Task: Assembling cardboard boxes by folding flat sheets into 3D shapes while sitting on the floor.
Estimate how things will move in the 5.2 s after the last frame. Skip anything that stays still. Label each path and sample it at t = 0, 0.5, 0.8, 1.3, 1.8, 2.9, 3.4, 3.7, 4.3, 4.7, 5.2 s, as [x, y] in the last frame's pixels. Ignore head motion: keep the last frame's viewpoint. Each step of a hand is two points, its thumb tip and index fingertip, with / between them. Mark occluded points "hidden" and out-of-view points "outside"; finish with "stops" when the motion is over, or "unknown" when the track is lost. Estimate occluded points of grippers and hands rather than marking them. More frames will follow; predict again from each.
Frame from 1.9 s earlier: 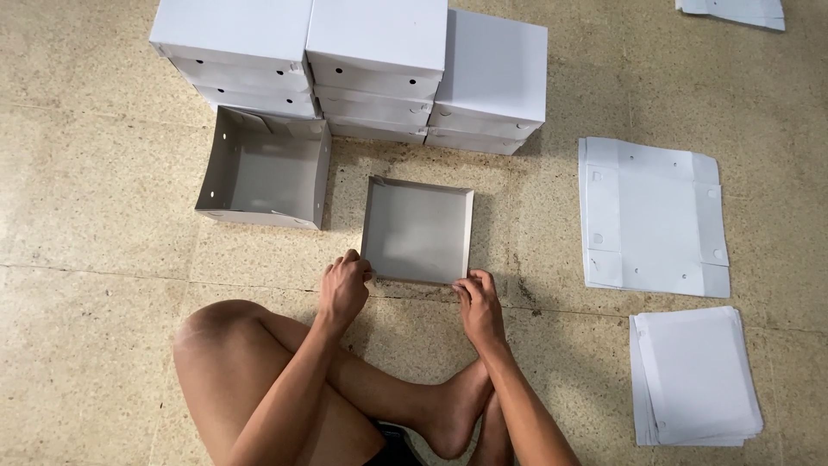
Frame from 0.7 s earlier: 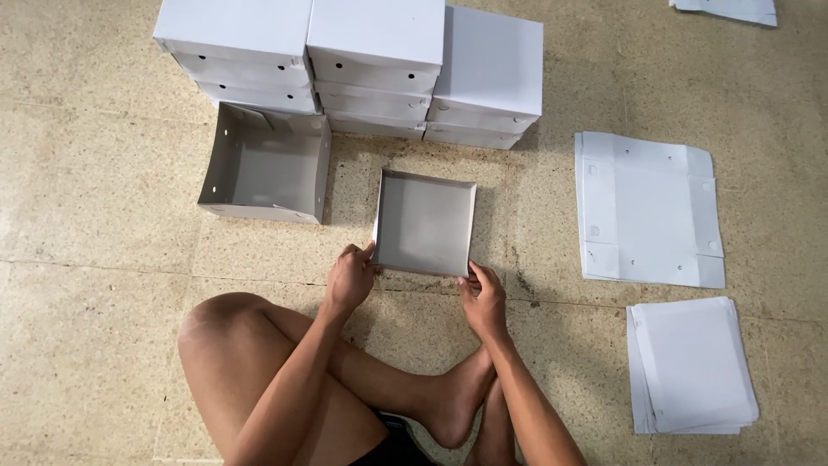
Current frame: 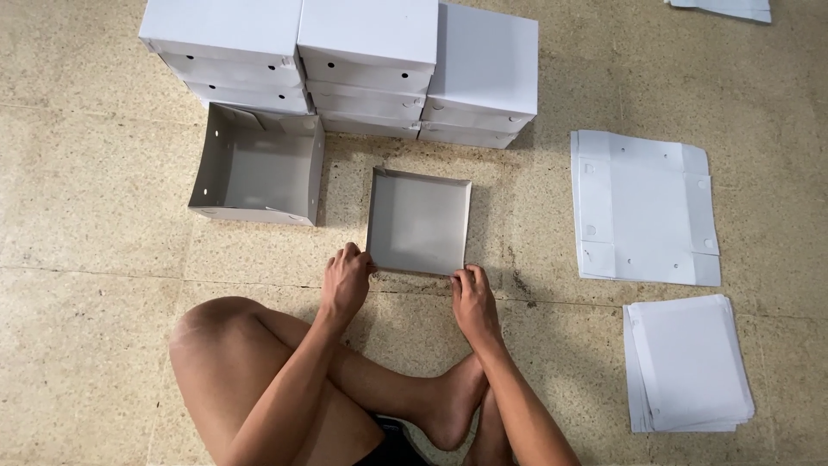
left hand: [374, 271]/[368, 270] [374, 271]/[367, 270] [374, 273]/[369, 268] [375, 273]/[370, 270] [375, 273]/[365, 250] [370, 271]/[372, 252] [371, 274]/[367, 251] [374, 271]/[381, 260] [377, 277]/[376, 254] [374, 270]/[378, 257] [378, 269]/[380, 272]
right hand: [454, 281]/[455, 276] [451, 279]/[455, 278] [451, 280]/[455, 277] [451, 281]/[455, 279] [450, 279]/[460, 258] [453, 275]/[456, 265] [455, 277]/[466, 263] [459, 277]/[461, 268] [454, 282]/[467, 267] [454, 279]/[460, 262] [462, 278]/[467, 265]

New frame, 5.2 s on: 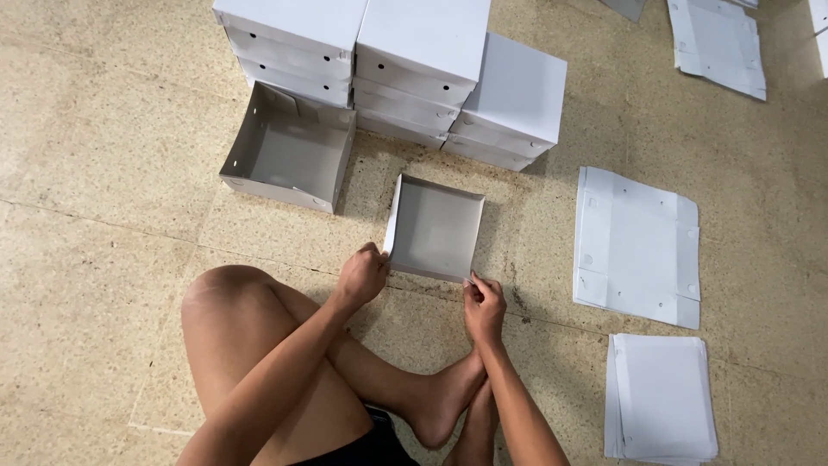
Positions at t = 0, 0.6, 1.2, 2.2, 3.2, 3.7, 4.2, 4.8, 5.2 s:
shallow cardboard box lid: [435, 229] [435, 230] [438, 220] [420, 217] [415, 231] [415, 230] [416, 228] [416, 229] [411, 218]
left hand: [388, 263]/[389, 267] [386, 265]/[385, 257] [392, 262]/[383, 271] [396, 265]/[380, 222] [361, 266]/[360, 260] [360, 268]/[356, 266] [352, 264]/[354, 262] [353, 260]/[352, 262] [404, 268]/[405, 247]
right hand: [467, 284]/[473, 273] [458, 288]/[469, 278] [468, 278]/[485, 269] [467, 280]/[489, 261] [452, 284]/[458, 285] [452, 282]/[453, 287] [450, 279]/[456, 285] [451, 275]/[455, 287] [461, 274]/[450, 282]

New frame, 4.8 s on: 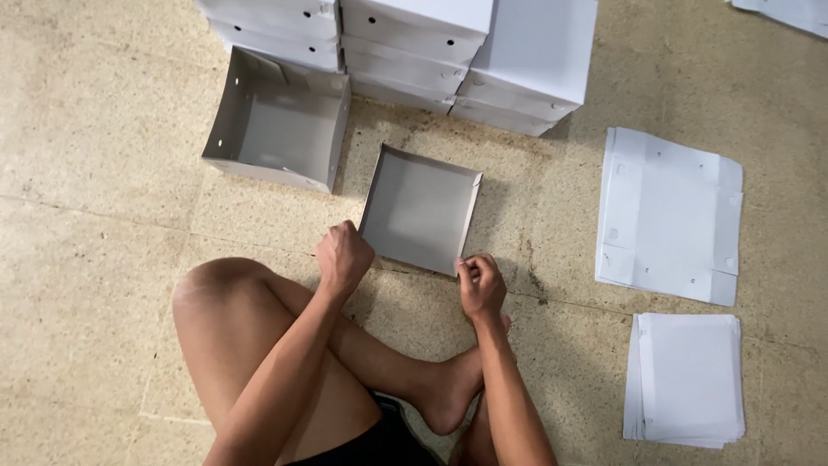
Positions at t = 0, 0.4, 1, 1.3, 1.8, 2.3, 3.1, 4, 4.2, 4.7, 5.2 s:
shallow cardboard box lid: [420, 210] [414, 199] [409, 175] [399, 164] [377, 141] [428, 165] [459, 169] [420, 160] [424, 158] [435, 163] [436, 161]
left hand: [354, 245]/[354, 246] [407, 254]/[408, 231] [450, 260]/[448, 247] [447, 239]/[440, 226] [437, 203]/[431, 197] [457, 237]/[460, 237] [492, 237]/[501, 234] [486, 236]/[491, 228] [484, 234]/[489, 228] [481, 236]/[485, 235] [477, 235]/[480, 236]
right hand: [460, 259]/[464, 271] [471, 258]/[459, 266] [454, 243]/[452, 233] [460, 223]/[454, 227] [434, 191]/[431, 199] [462, 235]/[464, 237] [507, 242]/[510, 242] [487, 237]/[482, 226] [484, 240]/[484, 229] [489, 237]/[477, 228] [485, 242]/[479, 235]

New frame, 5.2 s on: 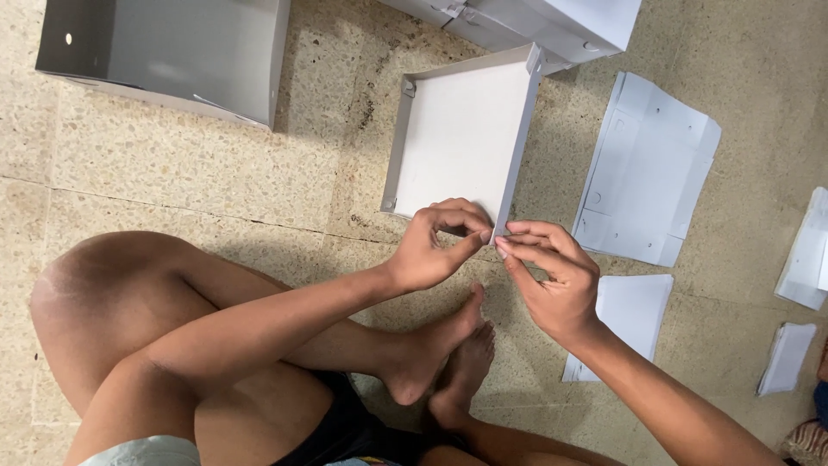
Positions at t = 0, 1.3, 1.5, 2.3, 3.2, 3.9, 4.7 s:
shallow cardboard box lid: [461, 140] [517, 200] [520, 170] [464, 155] [462, 152] [450, 163] [446, 162]
left hand: [492, 235]/[496, 238] [496, 318]/[505, 274] [501, 286]/[517, 212] [507, 249]/[518, 242] [507, 250]/[511, 241] [498, 249]/[507, 248] [496, 252]/[504, 250]
right hand: [504, 248]/[500, 242] [595, 197]/[610, 165] [586, 202]/[605, 173] [524, 243]/[539, 216] [516, 259]/[531, 248] [508, 265]/[523, 259] [507, 265]/[519, 260]

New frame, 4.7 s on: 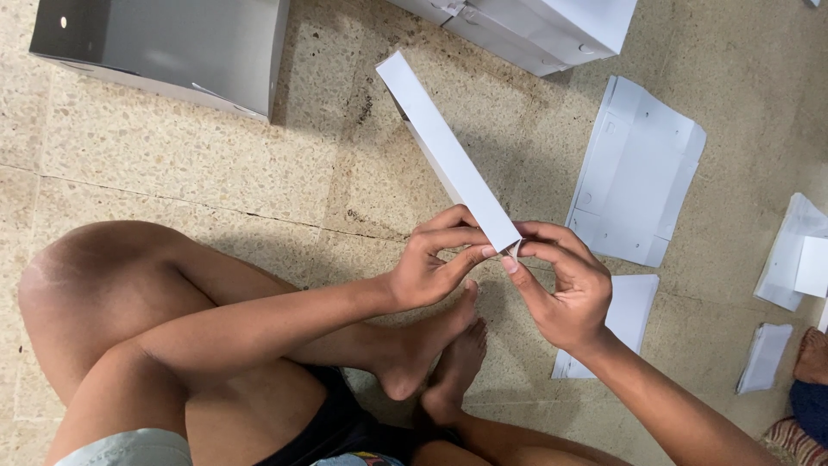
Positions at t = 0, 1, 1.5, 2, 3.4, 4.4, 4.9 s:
shallow cardboard box lid: [446, 158] [424, 169] [424, 170] [425, 168] [405, 169] [424, 182] [416, 167]
left hand: [494, 247]/[502, 245] [500, 252]/[500, 246] [499, 253]/[499, 245] [499, 254]/[498, 244] [453, 243]/[442, 235] [352, 222]/[362, 226] [336, 230]/[346, 196]
right hand: [505, 260]/[515, 255] [510, 262]/[516, 255] [508, 261]/[518, 252] [503, 260]/[518, 234] [502, 360]/[489, 339] [444, 250]/[450, 228] [447, 244]/[447, 232]

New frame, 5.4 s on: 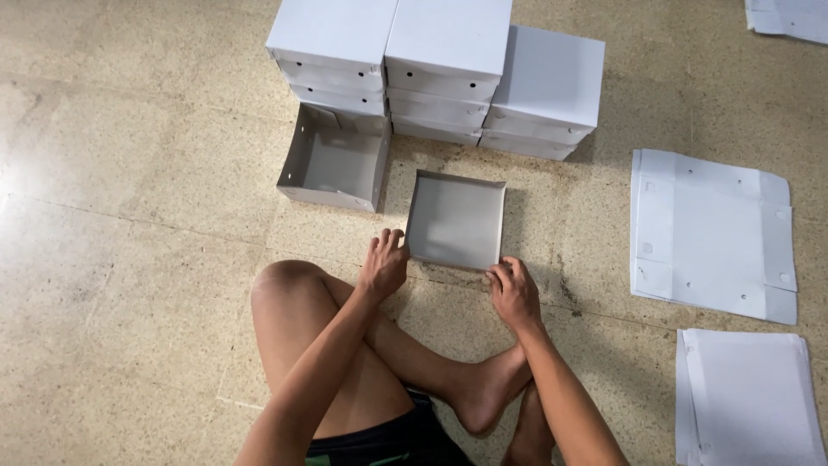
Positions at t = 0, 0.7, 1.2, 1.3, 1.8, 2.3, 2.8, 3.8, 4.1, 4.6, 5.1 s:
shallow cardboard box lid: [455, 221] [456, 221] [458, 220] [458, 219] [457, 215] [460, 230] [457, 219] [467, 215] [471, 227] [484, 233] [512, 239]
deep open cardboard box with holes: [336, 158] [336, 158] [336, 158] [336, 158] [336, 158] [336, 158] [336, 158] [336, 158] [336, 158] [371, 210] [400, 207]
left hand: [403, 259]/[403, 256] [408, 263]/[407, 260] [415, 257]/[414, 240] [415, 257]/[416, 243] [415, 254]/[402, 233] [409, 243]/[402, 242] [444, 281]/[403, 231] [420, 252]/[418, 238] [375, 204]/[352, 175] [424, 249]/[422, 245] [415, 237]/[413, 215]
right hand: [489, 275]/[492, 273] [488, 273]/[491, 272] [484, 273]/[490, 255] [484, 273]/[488, 256] [488, 273]/[499, 250] [491, 280]/[527, 243] [487, 258]/[539, 216] [491, 253]/[503, 257] [511, 262]/[524, 246] [530, 241]/[525, 242] [564, 234]/[562, 231]

